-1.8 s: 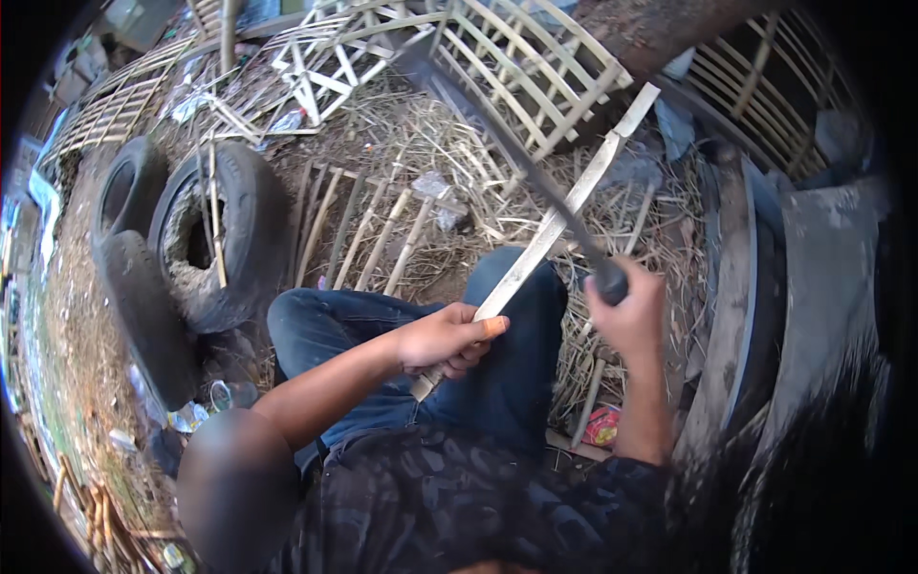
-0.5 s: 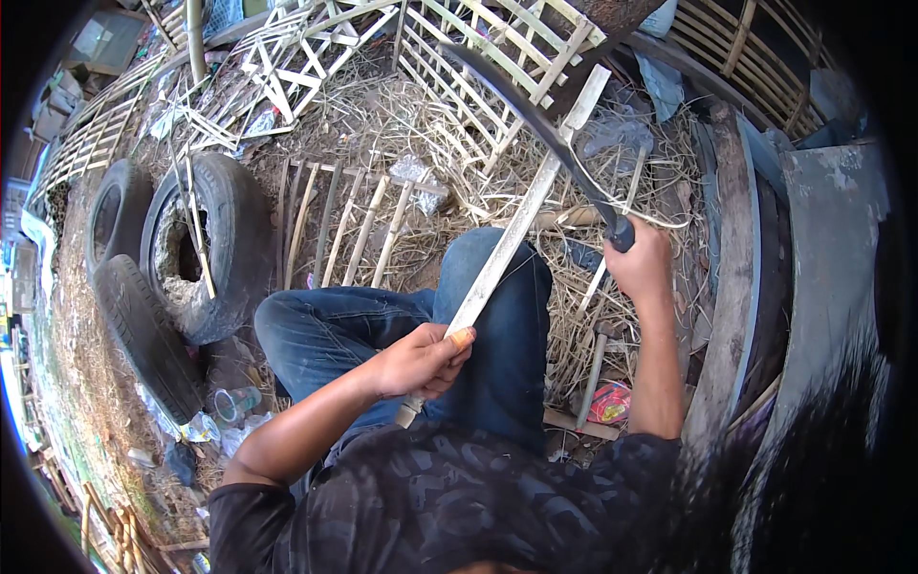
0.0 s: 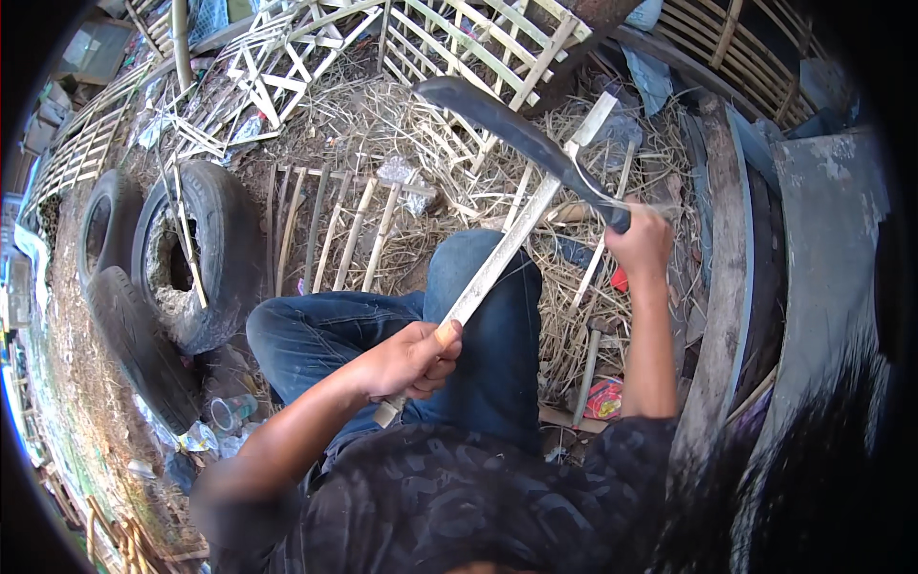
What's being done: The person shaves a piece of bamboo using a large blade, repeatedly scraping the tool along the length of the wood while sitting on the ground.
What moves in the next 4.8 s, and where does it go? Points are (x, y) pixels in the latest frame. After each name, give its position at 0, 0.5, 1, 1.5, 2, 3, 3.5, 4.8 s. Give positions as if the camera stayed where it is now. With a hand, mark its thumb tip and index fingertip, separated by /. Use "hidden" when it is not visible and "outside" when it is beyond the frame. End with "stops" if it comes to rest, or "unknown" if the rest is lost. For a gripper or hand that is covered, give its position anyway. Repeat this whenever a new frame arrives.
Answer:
machete with black handle: (542, 149) (532, 148) (601, 148) (433, 269) (457, 254) (544, 188) (575, 167) (404, 165)
flat notched bamboo strip: (499, 258) (496, 255) (510, 255) (513, 269) (504, 279) (508, 270) (516, 266) (357, 117)
left hand: (459, 321)/(435, 361) (458, 310)/(434, 352) (480, 339)/(450, 364) (477, 349)/(442, 362) (476, 355)/(438, 364) (473, 357)/(441, 364) (479, 353)/(444, 371) (337, 117)/(306, 80)
right hand: (610, 219)/(617, 212) (607, 220)/(612, 204) (562, 241)/(570, 242) (537, 309)/(545, 291) (568, 291)/(576, 272) (616, 254)/(626, 248) (644, 250)/(652, 237) (430, 203)/(436, 207)

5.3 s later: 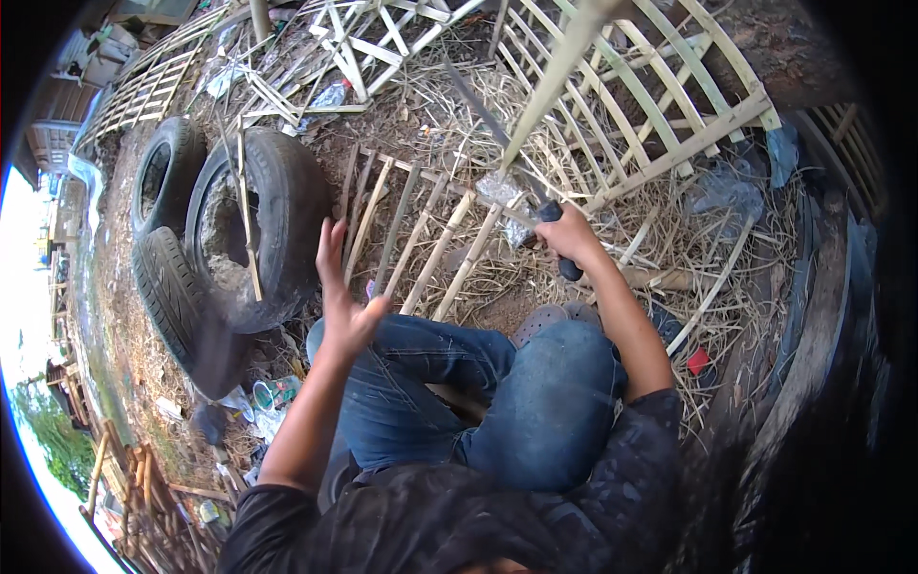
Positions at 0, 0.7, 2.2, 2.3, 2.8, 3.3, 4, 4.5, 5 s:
machete with black handle: (514, 158) (523, 171) (545, 140) (553, 151) (579, 178) (626, 200) (634, 174) (501, 198) (517, 192)
flat notched bamboo strip: (542, 98) (559, 131) (475, 153) (479, 155) (473, 187) (484, 185) (424, 294) (469, 358) (443, 294)
left hand: (395, 304)/(323, 224) (374, 361)/(334, 317) (372, 358)/(332, 316) (372, 345)/(334, 306) (478, 188)/(493, 208) (481, 172)/(498, 181) (441, 323)/(442, 329) (466, 392)/(476, 379) (375, 225)/(468, 291)
right hand: (540, 228)/(546, 233) (546, 234)/(550, 238) (566, 216)/(571, 218) (574, 228)/(578, 228) (594, 272)/(598, 264) (614, 299)/(621, 294) (625, 295)/(633, 292) (607, 287)/(615, 269) (576, 252)/(579, 244)

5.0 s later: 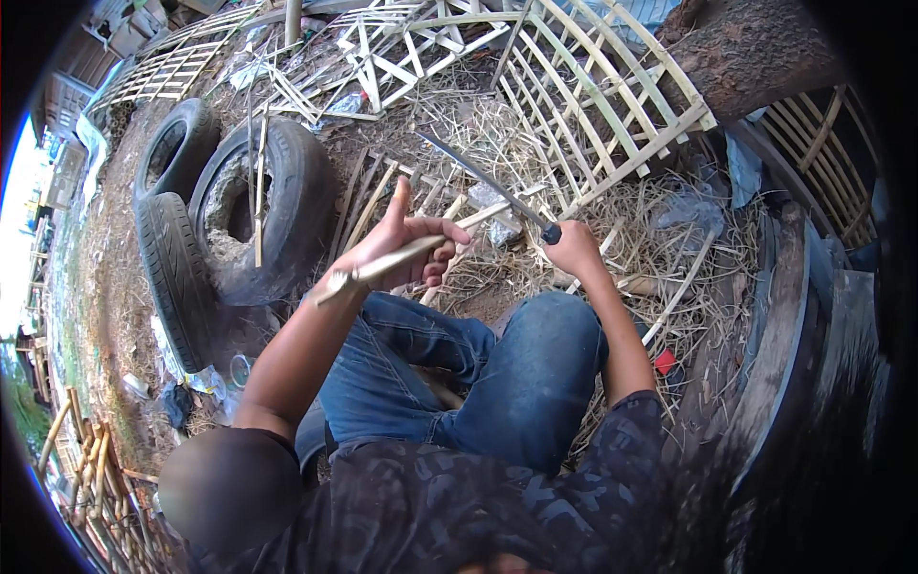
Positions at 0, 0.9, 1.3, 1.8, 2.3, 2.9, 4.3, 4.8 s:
machete with black handle: (502, 191) (488, 198) (484, 191) (487, 195) (492, 169) (577, 232) (550, 218) (464, 195)
flat notched bamboo strip: (445, 235) (436, 150) (441, 162) (451, 156) (414, 151) (418, 185) (441, 161) (408, 199)
left hand: (400, 174)/(464, 238) (473, 161)/(441, 138) (461, 156)/(450, 164) (476, 158)/(460, 150) (364, 222)/(344, 209) (382, 189)/(391, 171) (415, 172)/(414, 163) (415, 203)/(410, 205)
right hand: (549, 243)/(552, 238) (513, 242)/(518, 244) (515, 247)/(520, 248) (516, 247)/(521, 251) (515, 229)/(519, 234) (585, 305)/(590, 304) (563, 299)/(570, 300) (495, 265)/(503, 268)

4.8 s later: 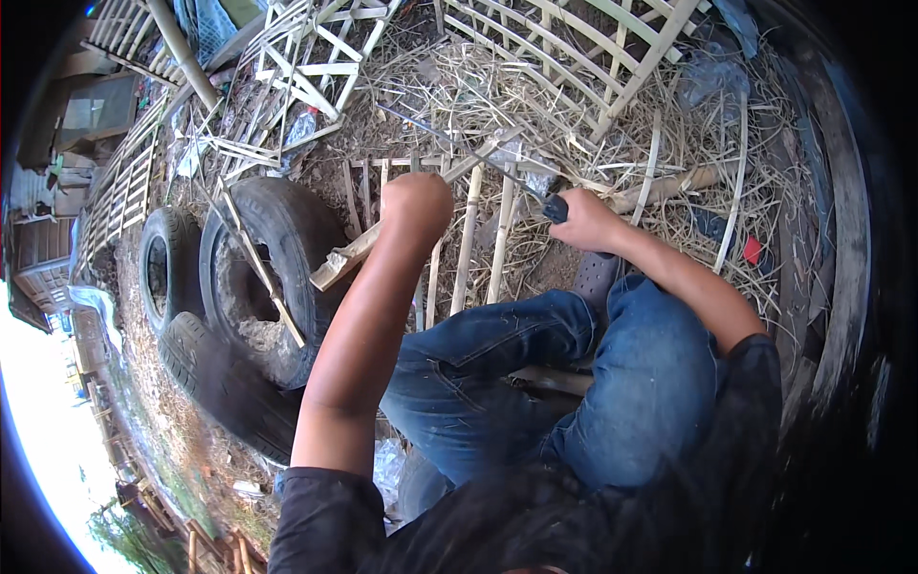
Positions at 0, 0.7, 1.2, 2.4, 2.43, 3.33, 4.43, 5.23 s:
machete with black handle: (485, 161) (512, 162) (524, 174) (525, 163) (523, 162) (485, 157) (501, 136) (507, 145)
flat notched bamboo strip: (423, 197) (457, 184) (510, 254) (437, 173) (436, 170) (453, 156) (434, 78) (456, 73)
left hand: (435, 197)/(429, 202) (490, 193)/(485, 161) (482, 314)/(467, 273) (460, 134)/(456, 180) (455, 128)/(453, 176) (458, 115)/(455, 166) (457, 28)/(458, 77) (451, 24)/(466, 74)
right hand: (557, 226)/(567, 224) (570, 208)/(576, 213) (579, 219)/(586, 222) (579, 220)/(589, 218) (578, 221)/(588, 218) (561, 202)/(566, 204) (557, 185)/(564, 188) (555, 191)/(560, 196)

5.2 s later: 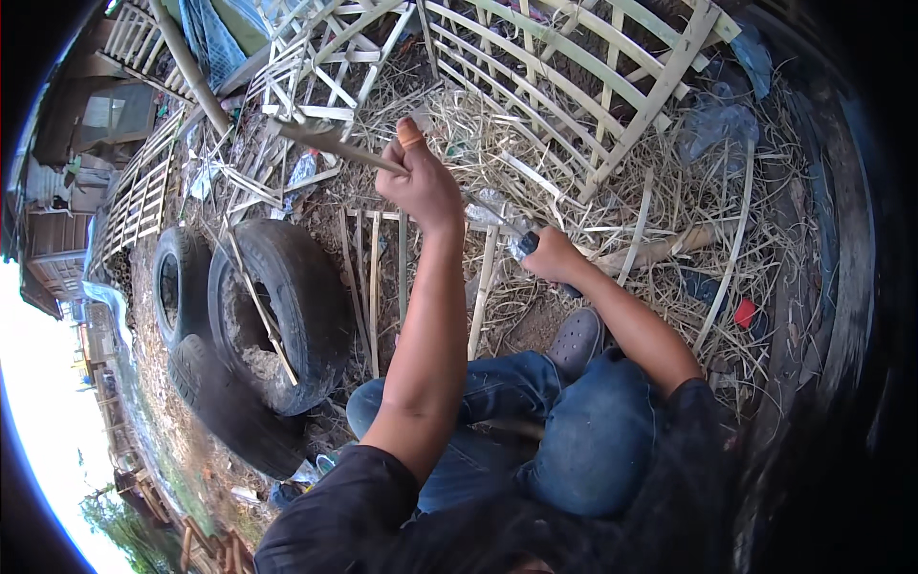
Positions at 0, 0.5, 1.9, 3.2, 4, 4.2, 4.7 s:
machete with black handle: (485, 211) (482, 215) (491, 201) (576, 162) (534, 242) (533, 240) (548, 241)
flat notched bamboo strip: (406, 172) (418, 172) (425, 116) (511, 312) (505, 327) (505, 327) (492, 327)
left hand: (399, 117)/(418, 170) (441, 124)/(420, 153) (379, 415)/(351, 394) (541, 394)/(514, 387) (439, 349)/(453, 327) (487, 371)/(512, 340) (500, 383)/(521, 365)
right hand: (531, 259)/(537, 263) (530, 261)/(529, 259) (532, 253)/(537, 257) (601, 253)/(609, 257) (593, 299)/(597, 295) (591, 301)/(598, 296) (599, 312)/(602, 309)

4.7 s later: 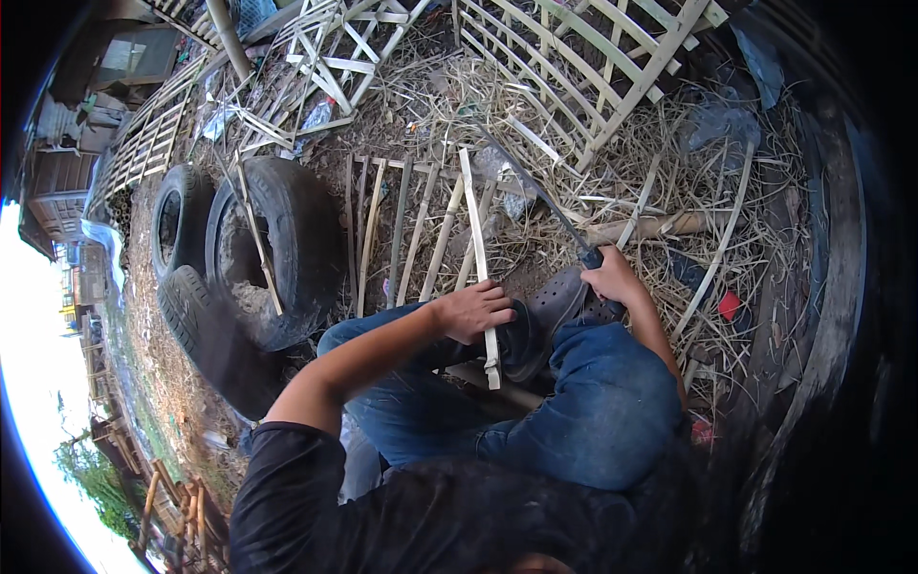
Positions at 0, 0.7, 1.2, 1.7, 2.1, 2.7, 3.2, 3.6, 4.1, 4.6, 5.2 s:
machete with black handle: (545, 199) (506, 181) (479, 188) (477, 185) (464, 177) (459, 178) (438, 168) (443, 163) (440, 170) (469, 187) (462, 184)
flat notched bamboo strip: (480, 265) (427, 153) (462, 110) (455, 101) (425, 136) (420, 148) (426, 138) (428, 145) (424, 153) (426, 142) (413, 156)
left hand: (481, 331)/(504, 315) (412, 213)/(413, 202) (418, 215)/(419, 212) (399, 191)/(405, 192) (354, 161)/(384, 201) (366, 156)/(387, 192) (361, 148)/(397, 179) (356, 161)/(390, 191) (348, 170)/(388, 197) (357, 164)/(392, 193) (323, 168)/(367, 193)
right hand: (585, 274)/(589, 272) (561, 251)/(570, 252) (545, 241)/(555, 238) (535, 230)/(538, 233) (521, 229)/(526, 232) (515, 228)/(521, 230) (500, 223)/(505, 225) (502, 220)/(507, 221) (504, 225)/(510, 226) (525, 241)/(529, 242) (521, 232)/(523, 230)

